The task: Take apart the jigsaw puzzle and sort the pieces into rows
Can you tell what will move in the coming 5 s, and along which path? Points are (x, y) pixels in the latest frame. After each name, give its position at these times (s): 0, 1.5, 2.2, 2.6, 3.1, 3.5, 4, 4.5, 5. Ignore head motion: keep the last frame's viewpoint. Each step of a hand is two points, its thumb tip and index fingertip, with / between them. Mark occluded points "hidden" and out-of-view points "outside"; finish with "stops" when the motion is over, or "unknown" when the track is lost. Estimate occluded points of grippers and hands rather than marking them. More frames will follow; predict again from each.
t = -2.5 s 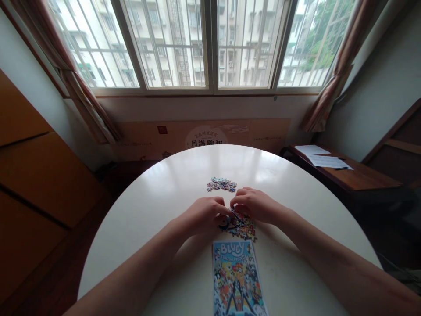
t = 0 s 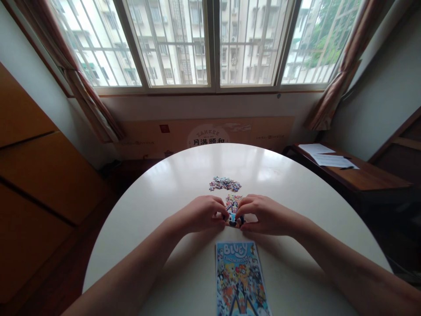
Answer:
small jigsaw piece: hidden (209, 186) (223, 196) (228, 192) (229, 191) (228, 193) (230, 193) (217, 193) (217, 193)
left hand: (226, 223)/(230, 221) (206, 186)/(207, 190) (219, 201)/(226, 198) (228, 195)/(230, 195) (226, 195)/(228, 192) (227, 197)/(227, 199) (229, 198)/(232, 198) (213, 186)/(217, 187) (215, 193)/(219, 191)
right hand: (243, 229)/(236, 224) (250, 192)/(249, 194) (252, 192)/(249, 194) (237, 196)/(233, 197) (238, 195)/(234, 196) (236, 201)/(231, 202) (236, 198)/(231, 198) (248, 188)/(244, 189) (245, 190)/(239, 188)

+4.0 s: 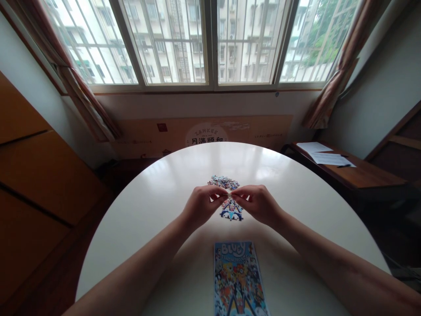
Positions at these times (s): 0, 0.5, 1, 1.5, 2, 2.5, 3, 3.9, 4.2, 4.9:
small jigsaw piece: (228, 192) (215, 192) (215, 192) hidden hidden hidden hidden hidden hidden hidden
left hand: (226, 197)/(229, 197) (211, 186)/(214, 186) (213, 192)/(217, 191) (226, 208)/(221, 209) (225, 205)/(224, 205) (226, 203)/(224, 205) (226, 201)/(225, 204) (229, 197)/(227, 198) stops
right hand: (234, 197)/(228, 197) (246, 187)/(242, 188) (243, 189)/(237, 187) (239, 206)/(241, 199) (239, 206)/(239, 194) (239, 205)/(238, 197) (241, 198)/(238, 191) (235, 195)/(242, 176) (233, 197)/(238, 177) (231, 196)/(230, 193)

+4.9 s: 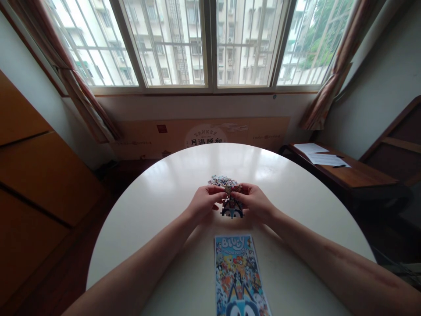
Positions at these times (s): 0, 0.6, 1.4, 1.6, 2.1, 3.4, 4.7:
assembled jigsaw puzzle section: (232, 202) (234, 204) (239, 203) (240, 203) (243, 203) (245, 203) (245, 198)

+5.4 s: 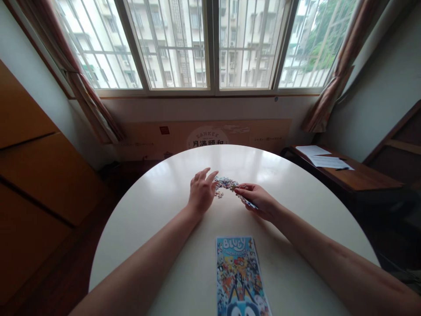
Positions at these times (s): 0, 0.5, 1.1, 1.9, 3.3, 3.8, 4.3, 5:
assembled jigsaw puzzle section: (246, 200) (246, 202) (246, 202) (247, 201) (254, 196) (252, 199) (252, 198) (251, 201)
small jigsaw piece: hidden hidden hidden hidden hidden (238, 186) (237, 186) (219, 187)
left hand: (214, 183)/(218, 174) (217, 190)/(228, 185) (227, 193)/(229, 192) (214, 187)/(218, 183) (229, 191)/(229, 194) (237, 186)/(237, 188) (236, 187)/(235, 190) (219, 187)/(219, 189)
right hand: (233, 190)/(234, 191) (235, 194)/(235, 194) (233, 193)/(233, 194) (234, 191)/(234, 191) (243, 186)/(242, 185) (240, 188)/(239, 189) (240, 188)/(240, 189) (237, 192)/(238, 192)

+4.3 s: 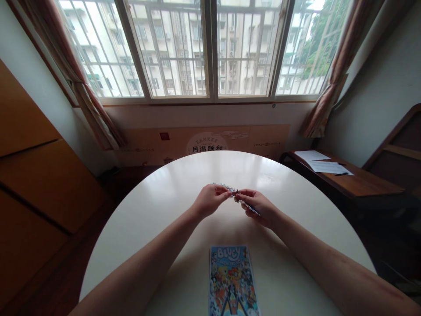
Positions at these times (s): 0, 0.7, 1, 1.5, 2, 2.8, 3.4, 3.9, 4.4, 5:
assembled jigsaw puzzle section: (248, 205) (247, 209) (246, 210) (243, 214) (243, 212) (244, 209) (243, 210) (240, 210) (223, 206) (205, 196)
small jigsaw piece: (233, 193) (217, 194) hidden hidden hidden hidden hidden hidden hidden hidden
small jigsaw piece: hidden hidden hidden (231, 197) (217, 191) hidden hidden hidden hidden hidden
bluish jigsaw piece: hidden hidden hidden hidden hidden hidden hidden hidden (247, 199) (242, 187)
left hand: (232, 194)/(232, 197) (216, 194)/(216, 196) (214, 186)/(215, 185) (234, 197)/(230, 201) (215, 191)/(214, 193) (229, 196)/(225, 201) (240, 199)/(236, 205) (240, 208)/(238, 200) (222, 204)/(220, 197) (203, 193)/(201, 188)
right hand: (235, 196)/(236, 197) (232, 199)/(234, 199) (232, 201)/(234, 200) (230, 203)/(231, 203) (231, 201)/(233, 197) (233, 197)/(234, 196) (234, 195)/(234, 193) (237, 189)/(236, 191) (245, 198)/(241, 186) (240, 182)/(233, 176)

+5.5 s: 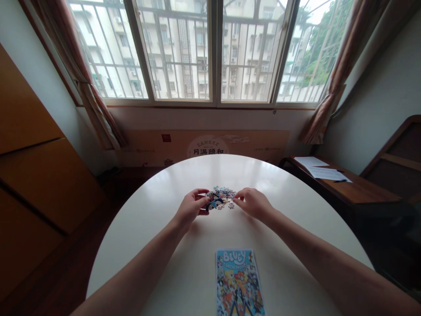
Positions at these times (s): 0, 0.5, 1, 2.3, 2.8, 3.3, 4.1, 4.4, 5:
assembled jigsaw puzzle section: (214, 202) (215, 202) (216, 203) (230, 216) (249, 193) (244, 195) (243, 195) (242, 196) (241, 201)
dark jigsaw piece: hidden hidden hidden hidden hidden hidden (224, 206) (227, 217) hidden
left hand: (213, 198)/(209, 194) (213, 198)/(210, 193) (214, 201)/(212, 195) (224, 205)/(222, 206) (228, 219)/(231, 217) (218, 202)/(220, 195) (222, 202)/(225, 204) (223, 208)/(228, 205) (217, 211)/(229, 204)
right hand: (235, 200)/(236, 203) (232, 198)/(234, 204) (249, 200)/(248, 190) (227, 213)/(228, 215) (249, 190)/(250, 190) (244, 192)/(244, 192) (243, 193)/(243, 192) (243, 193)/(242, 193) (239, 196)/(240, 198)

